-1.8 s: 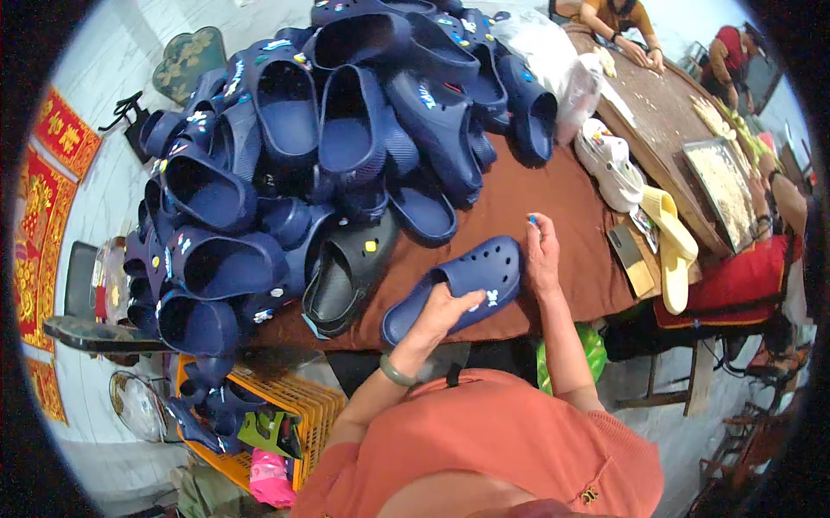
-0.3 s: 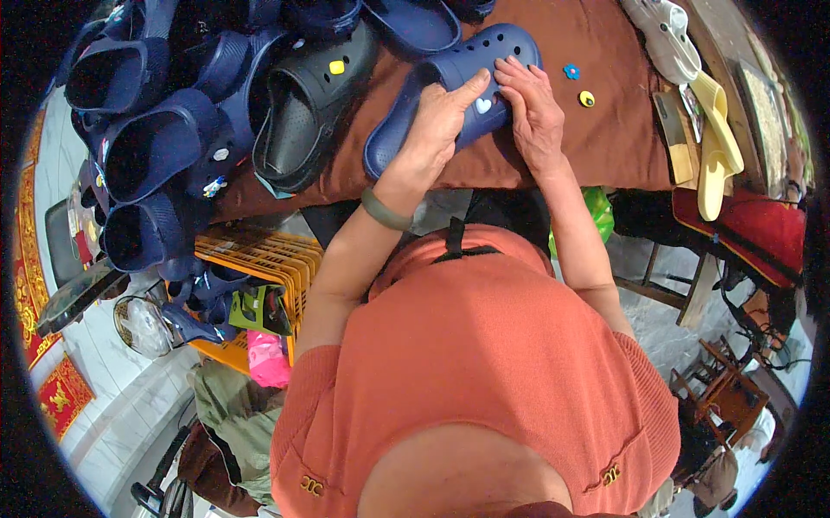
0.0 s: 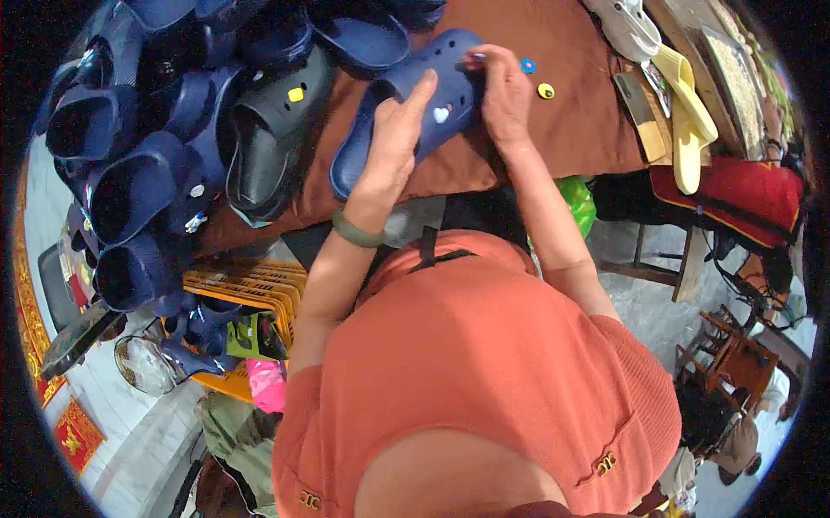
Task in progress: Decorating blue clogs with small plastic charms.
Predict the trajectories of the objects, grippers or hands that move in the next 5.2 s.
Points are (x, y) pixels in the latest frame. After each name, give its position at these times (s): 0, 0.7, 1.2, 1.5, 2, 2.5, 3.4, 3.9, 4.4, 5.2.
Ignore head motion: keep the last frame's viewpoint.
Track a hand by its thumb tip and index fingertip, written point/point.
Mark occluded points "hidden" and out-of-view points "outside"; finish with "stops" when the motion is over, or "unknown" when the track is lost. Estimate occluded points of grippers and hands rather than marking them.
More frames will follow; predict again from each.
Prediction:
blue flower charm: (528, 66) (528, 66) (528, 66) (528, 66) (529, 55) (476, 51) (470, 64) (466, 71) (464, 70) (475, 78)
white heart charm: (441, 114) (440, 114) (497, 97) (501, 103) (509, 112) stops
white bear charm: (475, 58) hidden hidden hidden (513, 83) stops
left hand: (432, 76)/(438, 75) (421, 79)/(430, 80) (432, 76)/(436, 73) (436, 74)/(440, 68) (441, 77)/(447, 69) (445, 78)/(453, 68) (449, 100)/(451, 87) (430, 120)/(430, 102) (435, 119)/(436, 103) (447, 130)/(444, 111)
right hand: (490, 54)/(475, 52) (431, 129)/(435, 100) (485, 103)/(493, 93) (515, 102)/(517, 88) (527, 65)/(528, 55) (491, 57)/(488, 44) (477, 90)/(476, 78) (473, 80)/(476, 66) (464, 76)/(464, 54) (550, 100)/(564, 95)

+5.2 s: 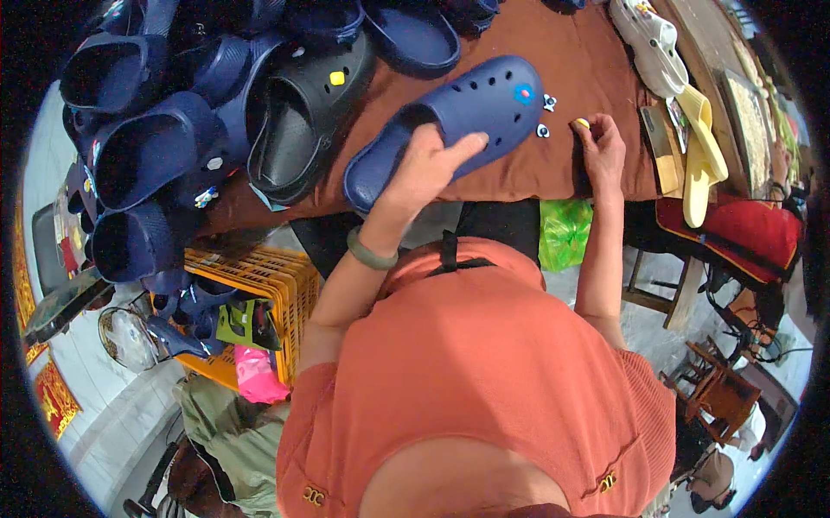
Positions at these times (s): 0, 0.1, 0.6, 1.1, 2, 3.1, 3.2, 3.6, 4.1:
yellow oval charm: (582, 123) (583, 118) (494, 91) (480, 92) (472, 83) (466, 78) stops
white heart charm: (542, 131) (542, 131) hidden hidden hidden (532, 133) (512, 128) (466, 135) (467, 136)
left hand: (485, 139)/(482, 119) (491, 149)/(488, 125) (494, 153)/(493, 133) (491, 141)/(484, 134) (480, 127)/(479, 116) (458, 98)/(463, 109) (457, 95)/(464, 108) (461, 98)/(464, 120) (459, 101)/(459, 126)
right hand: (576, 122)/(589, 119) (576, 119)/(584, 115) (504, 101)/(500, 82) (510, 106)/(493, 87) (474, 91)/(473, 83) (528, 138)/(532, 129) (513, 137)/(517, 124) (472, 148)/(472, 135) (475, 168)/(468, 141)

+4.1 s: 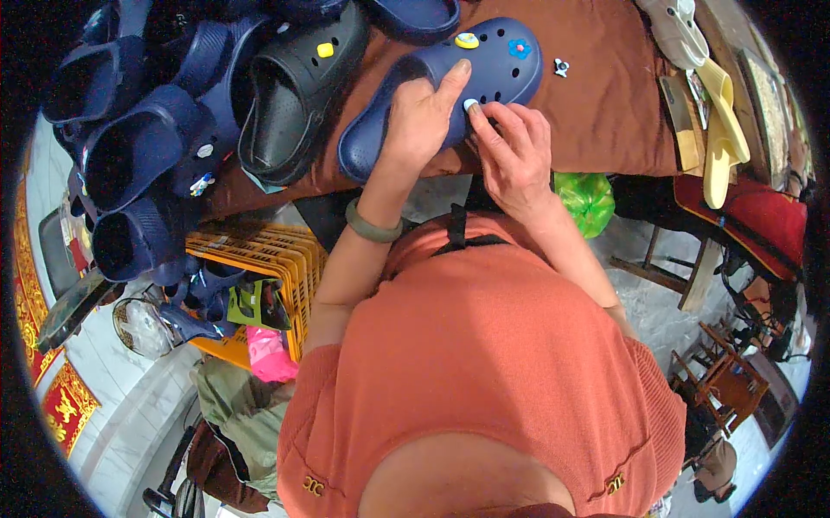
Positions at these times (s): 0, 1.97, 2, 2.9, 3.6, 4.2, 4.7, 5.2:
white bear charm: (562, 67) (562, 67) (562, 67) (562, 67) (562, 65) (546, 62) (538, 56) (544, 62)
left hand: (463, 67)/(464, 94) (447, 59)/(459, 91) (450, 59)/(461, 91) (463, 102)/(453, 112) (467, 97)/(463, 84) (468, 99)/(463, 89) (469, 99)/(465, 93) (434, 106)/(427, 100)
right hand: (483, 139)/(473, 110) (474, 112)/(479, 98) (473, 112)/(478, 99) (475, 140)/(463, 107) (563, 67)/(576, 57) (548, 69)/(549, 58) stops

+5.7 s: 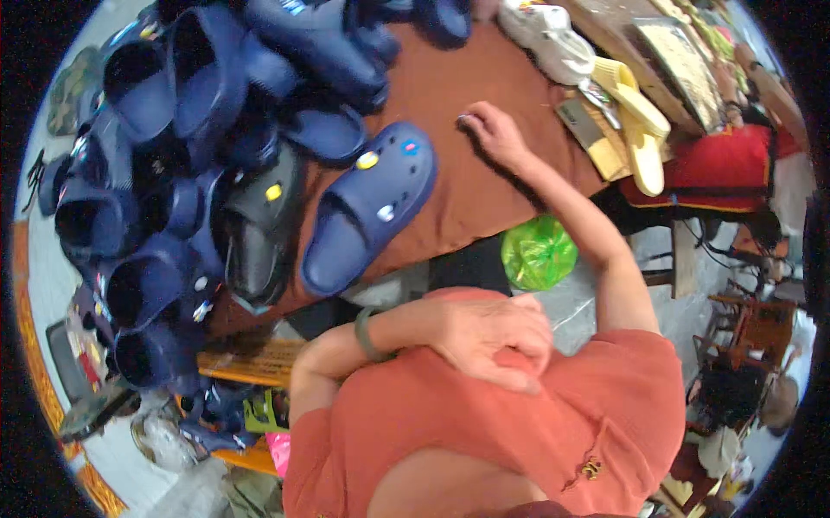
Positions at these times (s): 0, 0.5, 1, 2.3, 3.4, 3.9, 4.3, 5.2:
white bear charm: (463, 119) (458, 117) hidden hidden (471, 111) (420, 161) (411, 169) (411, 169)
left hand: (530, 392)/(523, 376) (509, 409)/(543, 373) (517, 338)/(533, 324) (392, 303)/(365, 311) (418, 292)/(405, 292) (368, 222)/(363, 205) (395, 190)/(403, 177) (391, 203)/(391, 195)

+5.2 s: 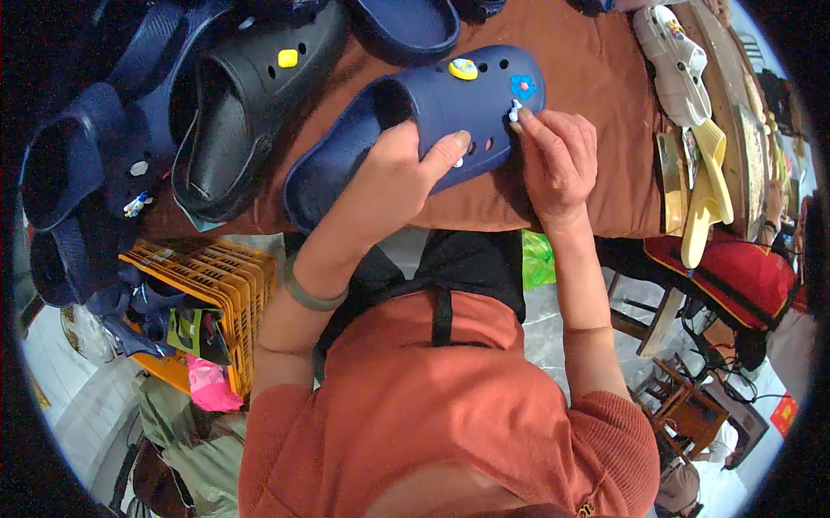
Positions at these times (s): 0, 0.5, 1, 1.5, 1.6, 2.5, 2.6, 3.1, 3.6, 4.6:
navy blue clog: (418, 129) (412, 131) (414, 128) (412, 130) (412, 127) (415, 119) (377, 56) hidden hidden hidden
blue flower charm: (523, 87) (521, 83) (520, 81) (522, 83) (525, 81) (534, 51) outside hidden hidden hidden
yellow oval charm: (463, 69) (462, 64) (459, 64) (467, 65) (470, 64) (439, 39) outside hidden hidden hidden
white heart charm: (458, 161) (459, 156) (457, 158) (449, 154) (448, 154) (429, 147) (360, 123) hidden hidden hidden
white bear charm: (515, 111) (491, 138) (487, 136) (489, 134) (492, 130) (483, 131) (450, 75) hidden hidden hidden
left hand: (458, 141)/(455, 129) (465, 139)/(463, 131) (462, 137)/(451, 133) (458, 142)/(458, 136) (461, 139)/(460, 131) (422, 206)/(411, 162) (370, 216)/(347, 142) unknown
right hand: (517, 127)/(523, 114) (500, 153)/(498, 139) (489, 175)/(491, 147) (491, 174)/(489, 149) (493, 169)/(492, 146) (523, 53)/(519, 54) (522, 51)/(519, 54) (522, 52)/(523, 62) (521, 55)/(521, 63) unknown

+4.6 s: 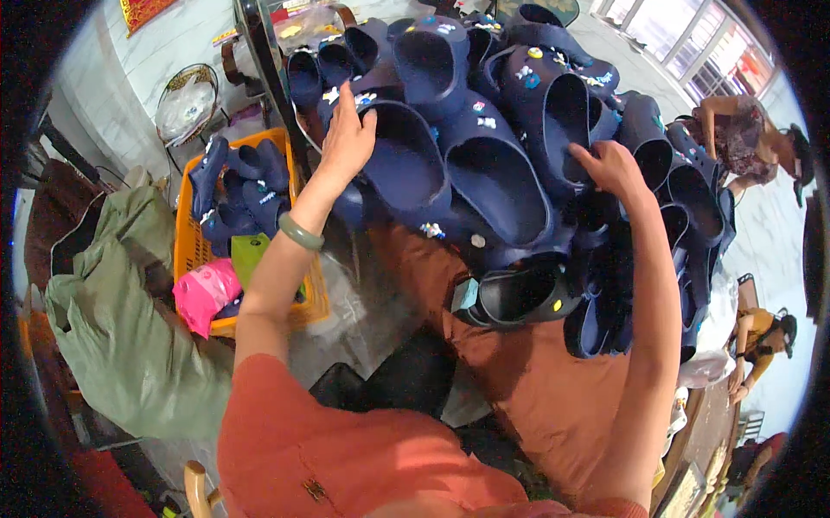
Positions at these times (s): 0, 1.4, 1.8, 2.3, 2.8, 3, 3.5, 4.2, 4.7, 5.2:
navy blue clog: (550, 114) (553, 382) (560, 379) (553, 379) (558, 383) (561, 391) (562, 396) (553, 394) stops
yellow and white round charm: (534, 53) (604, 383) (601, 385) (597, 383) (604, 368) (612, 372) (608, 380) stops
white bear charm: hidden (586, 361) (581, 361) (581, 363) (584, 365) (586, 380) (588, 395) (588, 386) (588, 381) hidden
blue flower charm: (529, 80) (574, 357) (576, 359) (578, 359) (581, 363) (585, 378) (587, 393) (587, 385) (585, 385) (595, 389)
left hand: (368, 111)/(342, 85) (536, 359)/(564, 348) (564, 367)/(560, 373) (555, 385)/(569, 379) (562, 386)/(571, 381) (563, 403)/(569, 398) (568, 422)/(571, 418) (561, 414)/(561, 413) (557, 414)/(559, 409) (570, 415)/(566, 415)
right hand: (579, 141)/(596, 164) (607, 435)/(599, 432) (589, 388)/(589, 360) (589, 384)/(586, 372) (608, 369)/(603, 365) (613, 371)/(608, 368) (578, 416)/(588, 375) (586, 385)/(581, 382) (587, 387)/(583, 371) (581, 392)/(581, 385)

